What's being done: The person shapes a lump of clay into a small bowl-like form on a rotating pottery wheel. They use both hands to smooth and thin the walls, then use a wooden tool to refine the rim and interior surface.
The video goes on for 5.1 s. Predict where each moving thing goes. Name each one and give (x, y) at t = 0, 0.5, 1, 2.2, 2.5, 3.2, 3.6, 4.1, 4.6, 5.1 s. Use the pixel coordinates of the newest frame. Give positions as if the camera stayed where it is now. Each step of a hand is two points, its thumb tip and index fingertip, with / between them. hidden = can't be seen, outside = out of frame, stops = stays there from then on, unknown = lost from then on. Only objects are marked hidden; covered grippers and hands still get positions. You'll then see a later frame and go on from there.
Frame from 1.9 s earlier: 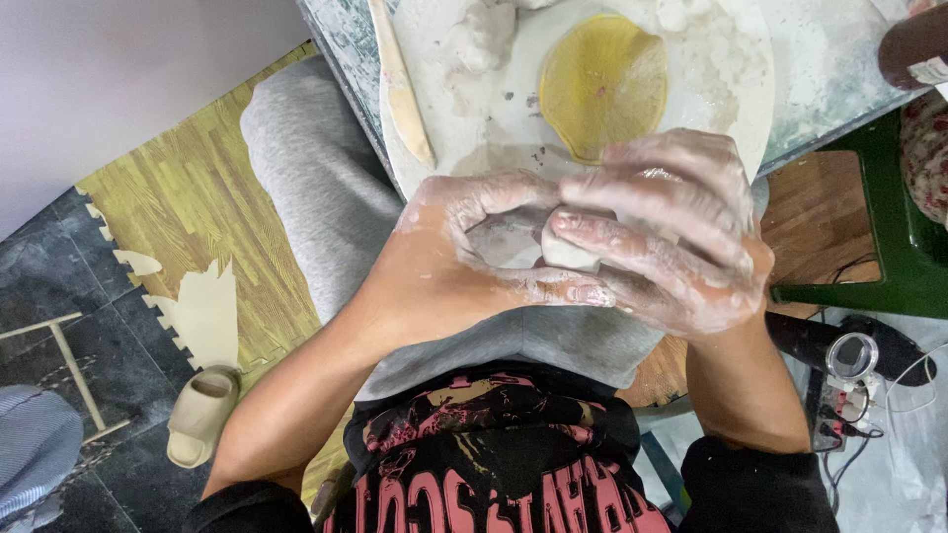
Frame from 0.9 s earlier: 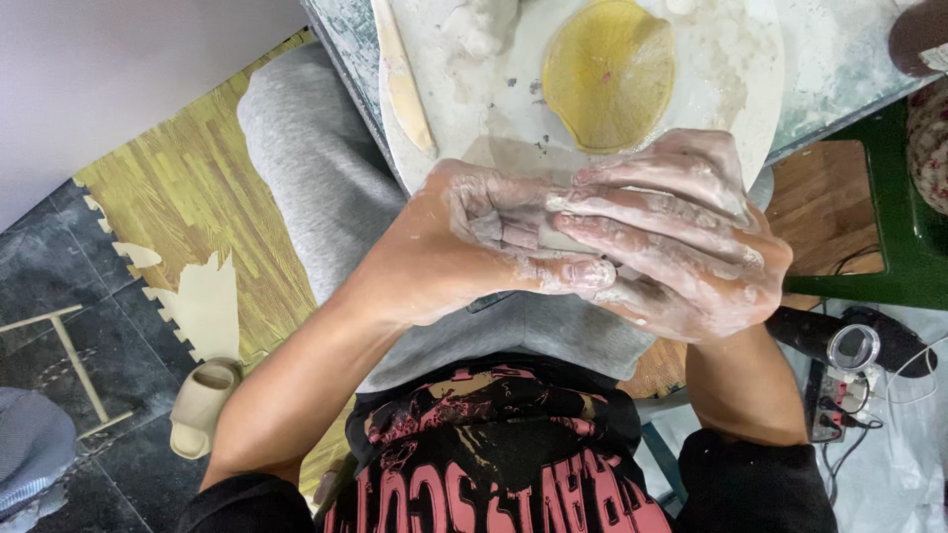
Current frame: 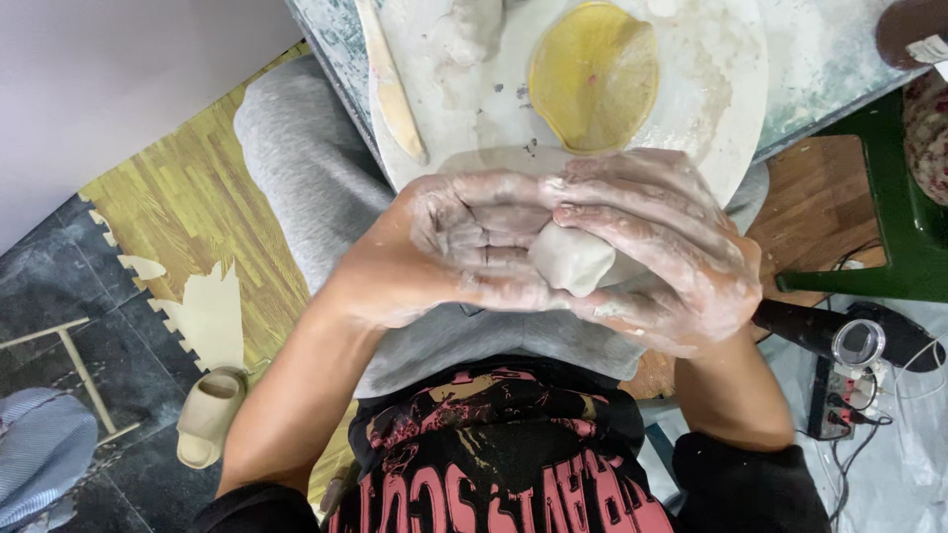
small grey-white clay piece: (572, 256) (573, 265) (557, 277) (577, 197) (578, 178) (578, 170) (583, 188) (555, 201) (567, 251) (569, 257)
left hand: (525, 301)/(558, 201) (558, 293)/(583, 234) (572, 326)/(588, 246) (548, 238)/(557, 179) (552, 225)/(565, 171) (541, 212)/(546, 169) (564, 252)/(549, 130) (554, 260)/(562, 174) (561, 293)/(567, 235) (580, 301)/(571, 243)
right hand: (548, 300)/(565, 209) (540, 290)/(563, 229) (537, 284)/(536, 234) (622, 226)/(609, 182) (594, 217)/(599, 181) (583, 207)/(589, 176) (616, 193)/(607, 172) (670, 202)/(641, 195) (555, 273)/(588, 225) (553, 269)/(570, 230)

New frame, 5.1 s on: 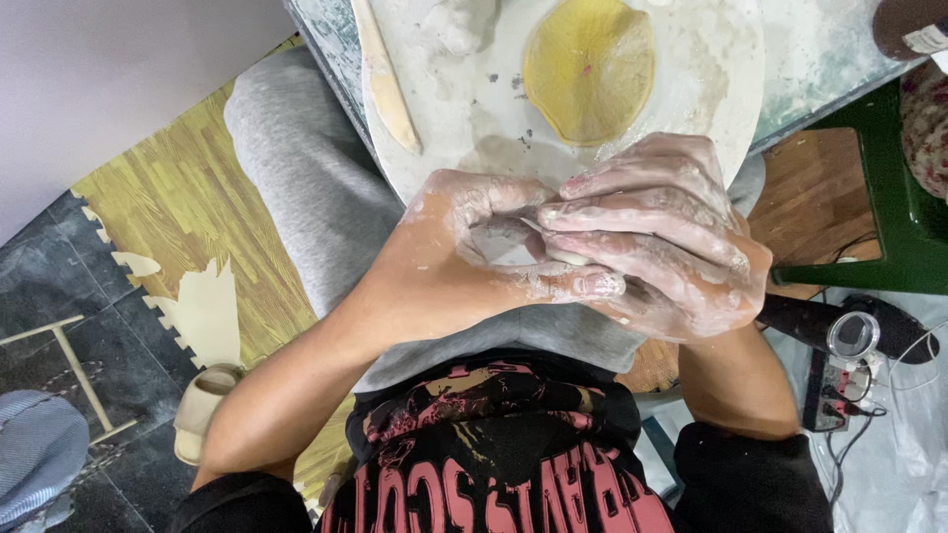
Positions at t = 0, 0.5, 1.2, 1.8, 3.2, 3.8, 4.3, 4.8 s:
small grey-white clay piece: (569, 255) (582, 260) (599, 272) (580, 256) (576, 293) (564, 260) (558, 264) (569, 258)
left hand: (580, 299)/(570, 241) (562, 298)/(573, 229) (561, 330)/(584, 235) (591, 314)/(599, 237) (581, 351)/(591, 251) (573, 321)/(578, 218) (588, 319)/(585, 223) (594, 305)/(592, 221)
right hand: (552, 267)/(569, 228) (575, 301)/(573, 220) (555, 277)/(601, 205) (580, 268)/(584, 222) (582, 288)/(585, 244) (575, 275)/(573, 218) (575, 272)/(570, 229) (573, 252)/(598, 182)

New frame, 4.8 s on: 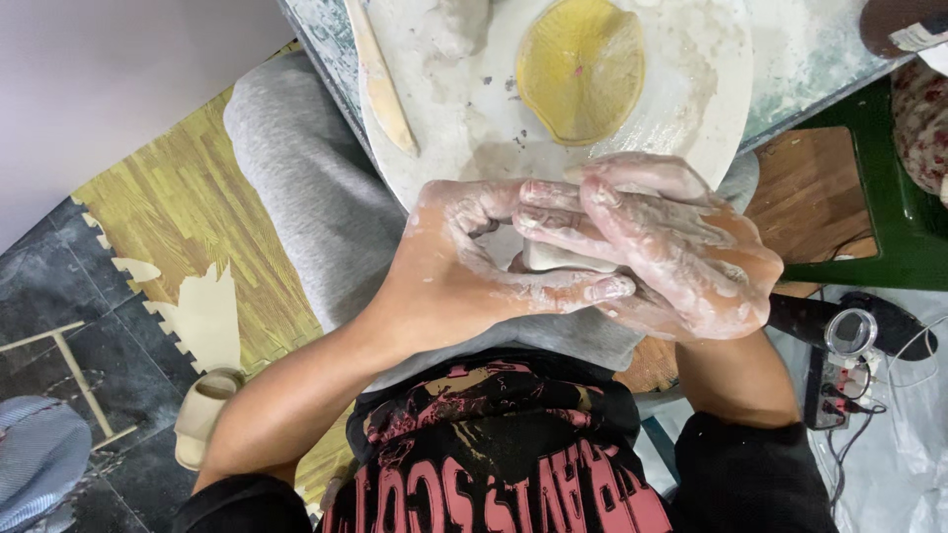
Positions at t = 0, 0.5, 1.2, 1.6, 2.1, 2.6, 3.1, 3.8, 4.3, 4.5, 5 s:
small grey-white clay piece: (566, 256) (564, 251) (579, 206) (571, 295) (596, 273) (584, 260) (570, 253) (603, 192) (606, 191) (610, 204) (584, 254)
left hand: (591, 303)/(589, 219) (590, 287)/(592, 208) (553, 263)/(551, 185) (549, 327)/(557, 256) (573, 302)/(584, 220) (547, 270)/(553, 160) (534, 258)/(538, 153) (586, 221)/(598, 147) (562, 209)/(592, 164) (576, 266)/(602, 176) (535, 288)/(584, 184)
right hand: (570, 251)/(593, 180) (612, 309)/(687, 155) (574, 251)/(577, 191) (579, 253)/(566, 230) (614, 271)/(631, 244) (556, 253)/(563, 234) (553, 245)/(562, 215) (608, 236)/(628, 157) (587, 231)/(660, 126) (606, 224)/(652, 88) (608, 297)/(623, 147)

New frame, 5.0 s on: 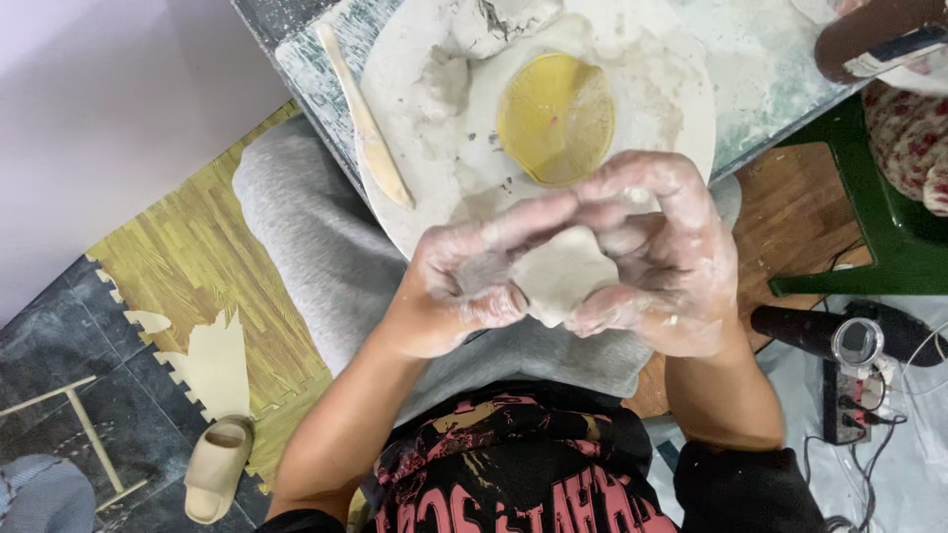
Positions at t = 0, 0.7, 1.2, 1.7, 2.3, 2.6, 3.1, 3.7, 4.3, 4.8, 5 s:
small grey-white clay piece: (563, 275) (509, 244) (545, 267) (550, 304) (552, 322) (558, 310) (548, 288) (553, 290) (552, 300) (554, 321) (554, 323)
left hand: (521, 309)/(559, 213) (498, 284)/(505, 241) (538, 345)/(523, 244) (521, 339)/(518, 297) (513, 316)/(529, 288) (510, 307)/(521, 273) (515, 305)/(518, 264) (502, 319)/(513, 268) (515, 313)/(522, 268) (525, 334)/(527, 294) (526, 335)/(528, 295)
right hand: (586, 313)/(589, 181) (503, 265)/(537, 252) (538, 292)/(577, 233) (544, 331)/(570, 254) (529, 384)/(554, 292) (550, 331)/(572, 286) (540, 324)/(579, 249) (555, 342)/(572, 245) (560, 304)/(577, 259) (557, 321)/(578, 276) (555, 321)/(577, 276)

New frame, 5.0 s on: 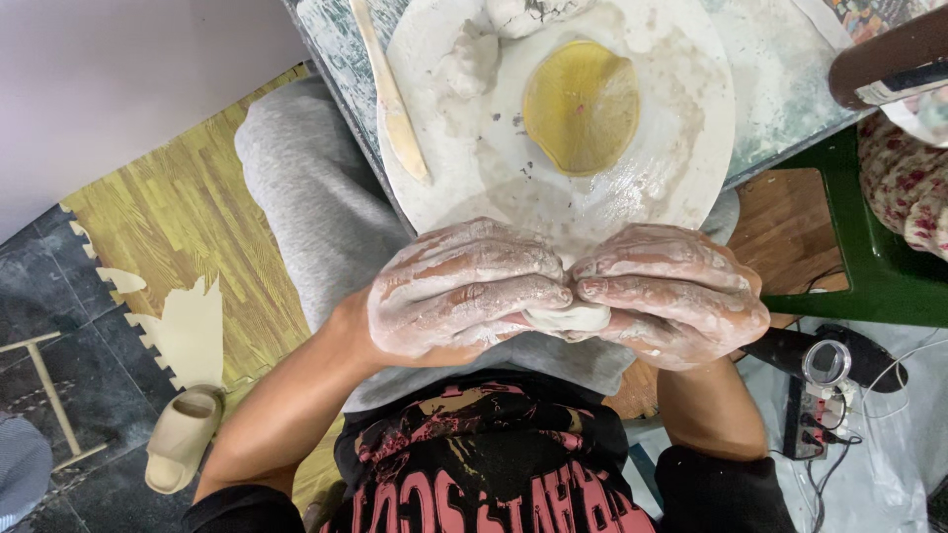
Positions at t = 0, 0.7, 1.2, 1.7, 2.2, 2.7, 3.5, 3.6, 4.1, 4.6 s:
small grey-white clay piece: (569, 315) (570, 300) (573, 275) (567, 269) (554, 298) (553, 218) (560, 186) (563, 185) (570, 180) (561, 173)
left hand: (538, 326)/(547, 285) (561, 318)/(574, 266) (559, 359)/(572, 209) (557, 310)/(543, 237) (539, 344)/(578, 231) (528, 275)/(529, 187) (550, 227)/(542, 172) (549, 226)/(541, 172) (547, 229)/(542, 179) (544, 225)/(534, 169)
right hand: (567, 315)/(595, 269) (585, 282)/(607, 253) (583, 279)/(612, 252) (615, 283)/(609, 217) (592, 279)/(570, 244) (579, 245)/(584, 204) (589, 191)/(588, 184) (592, 184)/(592, 177) (578, 177)/(578, 172) (584, 186)/(576, 189)

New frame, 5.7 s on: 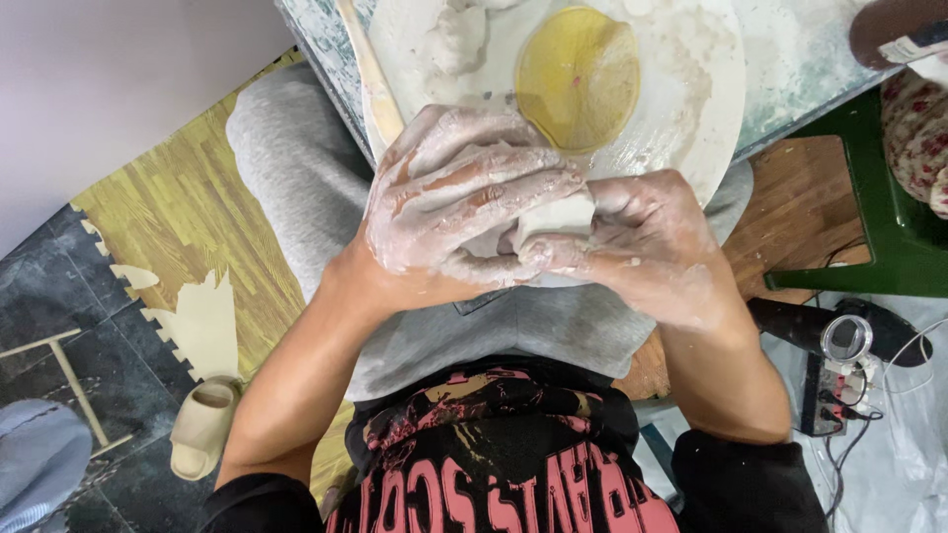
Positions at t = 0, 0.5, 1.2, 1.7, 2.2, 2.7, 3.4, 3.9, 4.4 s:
small grey-white clay piece: (555, 219) (553, 222) (478, 209) (327, 209) (315, 227) (425, 207) (464, 229) (471, 238) (497, 235)
wooden sculpting tool: (372, 77) (372, 77) (372, 77) (372, 77) (320, 36) (497, 270) (487, 336) (579, 283) (570, 288)
left hand: (556, 259)/(561, 175) (555, 276)/(570, 175) (462, 274)/(488, 161) (285, 232)/(334, 149) (272, 235)/(308, 158) (408, 215)/(411, 175) (449, 239)/(453, 195) (436, 231)/(449, 189) (451, 253)/(482, 209)
right hand: (543, 258)/(528, 218) (537, 256)/(526, 234) (580, 202)/(595, 159) (442, 122)/(348, 108) (461, 62)/(429, 42) (450, 287)/(470, 206) (482, 273)/(497, 251) (512, 308)/(564, 210) (599, 286)/(605, 246)

